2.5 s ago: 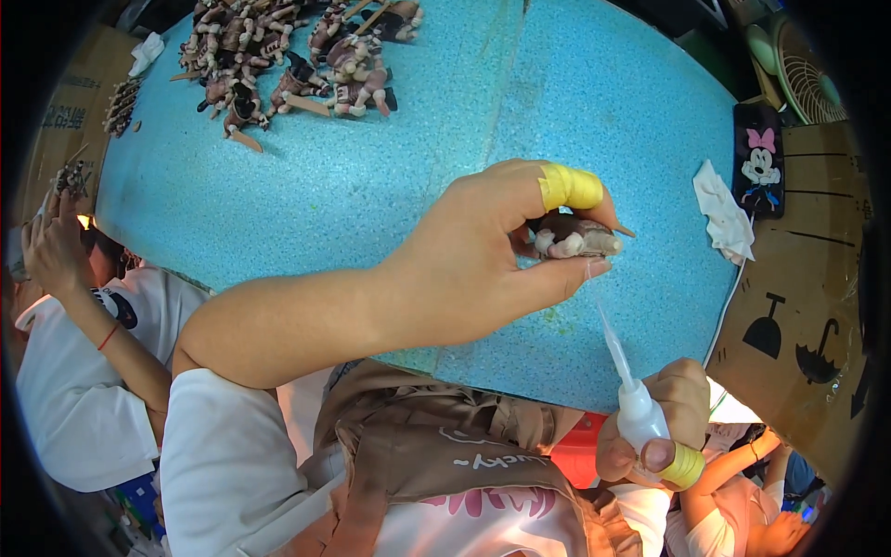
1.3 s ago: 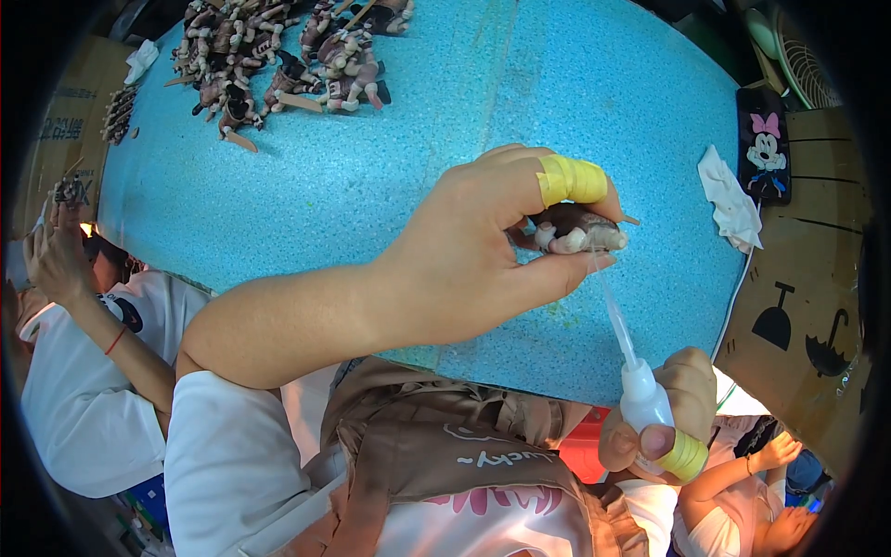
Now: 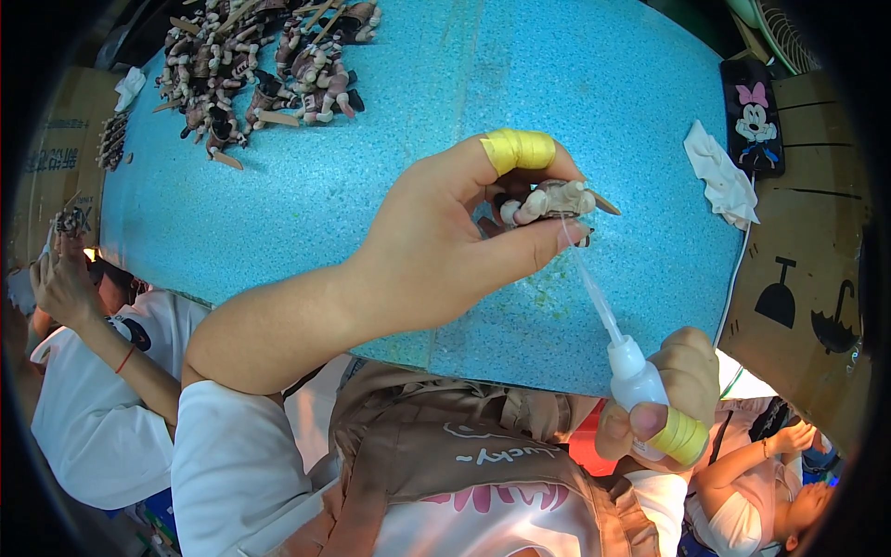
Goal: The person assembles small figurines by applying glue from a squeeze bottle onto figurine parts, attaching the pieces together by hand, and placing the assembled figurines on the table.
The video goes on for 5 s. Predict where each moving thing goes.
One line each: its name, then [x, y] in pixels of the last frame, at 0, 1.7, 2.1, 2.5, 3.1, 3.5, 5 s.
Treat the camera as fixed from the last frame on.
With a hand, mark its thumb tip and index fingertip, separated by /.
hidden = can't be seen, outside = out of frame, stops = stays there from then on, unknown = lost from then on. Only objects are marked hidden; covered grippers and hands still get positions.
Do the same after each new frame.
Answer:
translucent glue squeeze bottle: [636, 383] [655, 197] stops
brown and cream figurine with sword: [547, 203] [511, 174] [538, 205] [544, 228] [561, 253] [562, 261] [572, 265]
small beige collar piece: hidden hidden hidden [677, 358] [624, 260] [613, 267] [574, 285]
left hand: [553, 248]/[566, 182] [514, 176]/[518, 138] [549, 229]/[563, 181] [547, 261]/[569, 205] [560, 289]/[573, 243] [552, 292]/[570, 243] [548, 286]/[586, 235]
right hand: [590, 399]/[616, 412] [786, 221]/[796, 222] [781, 374]/[796, 355] [693, 365]/[702, 347] [602, 284]/[641, 250] [589, 297]/[634, 269] [596, 288]/[621, 277]

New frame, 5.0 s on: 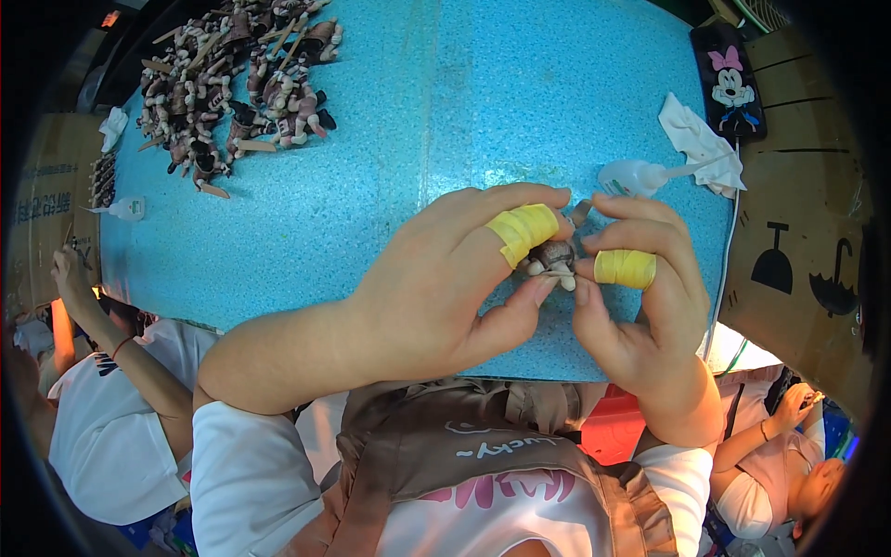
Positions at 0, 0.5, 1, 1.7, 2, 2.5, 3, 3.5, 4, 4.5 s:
brown and cream figurine with sword: [553, 258] [556, 267] [550, 271] [552, 229] [552, 240] [560, 246] [539, 265] [543, 265] [544, 266] [535, 254]
small beige collar piece: [557, 277] [557, 282] [551, 286] [558, 196] [555, 213] [568, 221] [527, 268] [546, 297] [546, 296] [514, 251]
left hand: [532, 280]/[563, 226] [535, 286]/[563, 239] [527, 286]/[559, 243] [549, 277]/[545, 171] [545, 301]/[546, 183] [545, 314]/[560, 193] [544, 288]/[535, 137] [530, 317]/[576, 177] [523, 307]/[580, 197] [535, 279]/[538, 136]
right hand: [581, 277]/[603, 264] [582, 289]/[607, 275] [570, 288]/[591, 260] [556, 290]/[590, 193] [544, 310]/[583, 208] [549, 314]/[593, 210] [553, 291]/[571, 249] [564, 307]/[576, 258] [568, 303]/[582, 252] [748, 220]/[772, 182]

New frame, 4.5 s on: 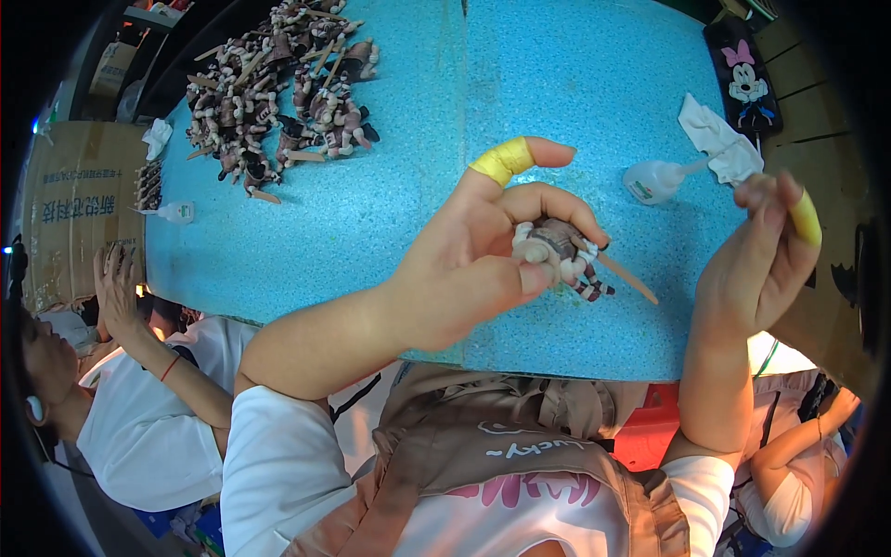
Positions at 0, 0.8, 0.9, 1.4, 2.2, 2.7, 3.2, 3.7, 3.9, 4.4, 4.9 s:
translucent glue squeeze bottle: [654, 181] [674, 179] [682, 177] [656, 156] [739, 351] [654, 386] [653, 378] [659, 372] [666, 381] [678, 372] [664, 368]
brown and cream figurine with sword: hidden hidden hidden [430, 81] [371, 81] stops
left hand: [555, 272]/[558, 145] outside outside [416, 111]/[418, 61] [567, 215]/[564, 152] [576, 247]/[580, 179] [574, 251]/[580, 182] [571, 244]/[571, 179] [570, 239]/[570, 169] [568, 235]/[563, 158] [569, 240]/[568, 161]
right hand: [762, 212]/[781, 172] [635, 173]/[645, 140] [642, 170]/[652, 136] [620, 167]/[639, 124] [701, 391]/[742, 336] [649, 432]/[657, 404] [643, 406]/[655, 398] [652, 404]/[662, 396] [653, 408]/[664, 396] [664, 406]/[679, 396] [627, 398]/[658, 395]

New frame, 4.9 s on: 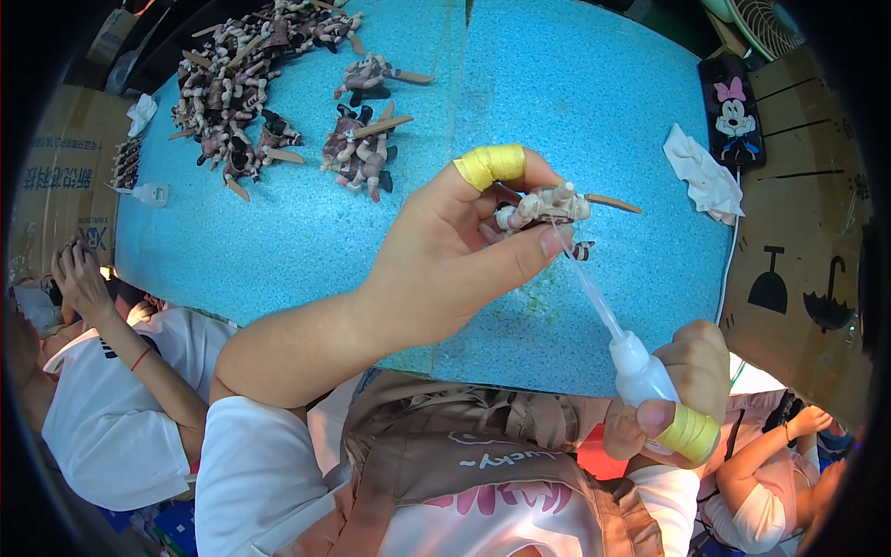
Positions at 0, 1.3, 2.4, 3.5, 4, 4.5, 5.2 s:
translucent glue squeeze bottle: [643, 379] [642, 184] stops
brown and cream figurine with sword: [546, 210] [495, 186] [561, 272] [582, 276] [573, 286] [579, 238] [589, 262]
small beige collar piece: hidden [819, 336] [620, 271] [590, 292] [577, 299] [584, 213] [594, 237]
left hand: [552, 251]/[558, 174] [484, 182]/[491, 145] [570, 304]/[582, 250] [560, 309]/[594, 254] [552, 302]/[596, 261] [572, 292]/[573, 198] [586, 333]/[586, 214]
right hand: [603, 408]/[636, 405] [804, 340]/[818, 345] [619, 293]/[655, 272] [596, 313]/[619, 283] [590, 308]/[604, 278] [571, 294]/[610, 204] [585, 348]/[609, 229]

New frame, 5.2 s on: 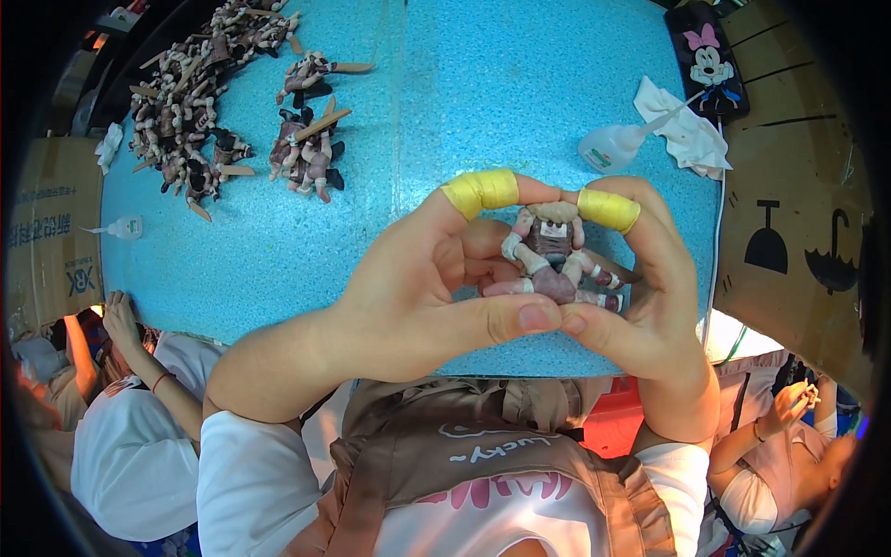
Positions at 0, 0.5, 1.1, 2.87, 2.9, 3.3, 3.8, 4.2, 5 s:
translucent glue squeeze bottle: [611, 146] [611, 146] [611, 146] [611, 146] [611, 146] [611, 146] [611, 146] [611, 146] [655, 242]
brown and cream figurine with sword: [551, 240] [499, 241] [470, 229] [500, 212] [506, 210] [519, 253] [497, 199] hidden hidden
brown and cream figurine with sword: [306, 75] [306, 75] [306, 75] [306, 75] [306, 75] [306, 75] [306, 75] [306, 75] [462, 159]
small beige collar piece: [554, 212] hidden hidden [508, 180] [507, 179] [516, 264] [494, 185] hidden hidden
left hand: [550, 323]/[545, 185] [461, 287]/[442, 170] [420, 245]/[419, 141] [472, 262]/[456, 126] [489, 261]/[474, 120] [528, 293]/[547, 167] [512, 195]/[514, 153] unknown
right hand: [557, 336]/[574, 199] [499, 317]/[545, 210] [473, 309]/[518, 210] [513, 303]/[554, 184] [532, 305]/[569, 182] [539, 284]/[550, 243] [584, 261]/[668, 186] [595, 155]/[636, 101] [635, 277]/[669, 180]

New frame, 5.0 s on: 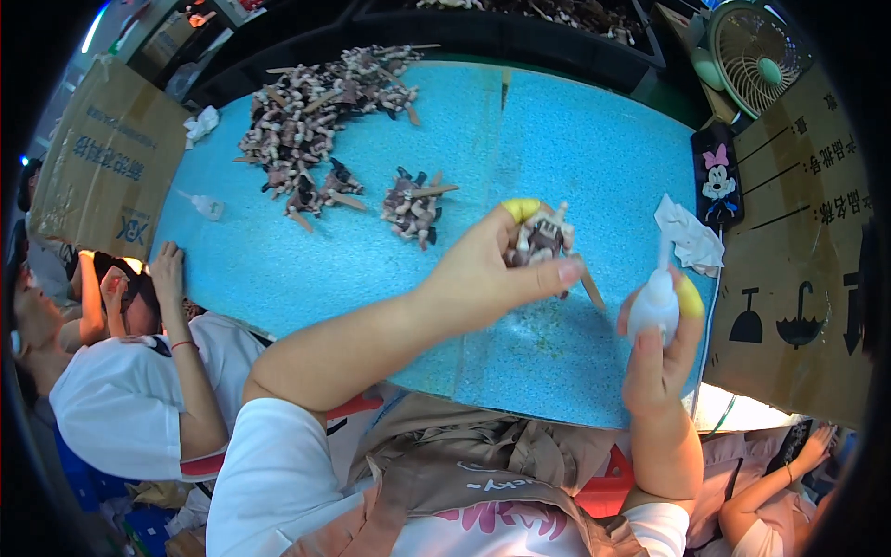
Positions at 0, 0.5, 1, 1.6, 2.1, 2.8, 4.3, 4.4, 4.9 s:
translucent glue squeeze bottle: [654, 309] [628, 393] [620, 378] [624, 377] [633, 374] [621, 375] [621, 250] stops
brown and cream figurine with sword: [543, 240] [540, 260] [541, 259] [539, 258] [538, 254] [536, 253] [534, 274] stops
left hand: [577, 271]/[558, 231] [549, 288]/[551, 240] [550, 290]/[550, 240] [547, 288]/[550, 239] [547, 285]/[547, 234] [546, 286]/[545, 234] [529, 277]/[533, 250] stops
right hand: [639, 332]/[668, 269] [599, 423]/[638, 396] [604, 404]/[625, 386] [602, 396]/[628, 381] [616, 396]/[643, 379] [612, 392]/[620, 384] [798, 279]/[807, 268] [794, 286]/[801, 276] [774, 312]/[778, 302]

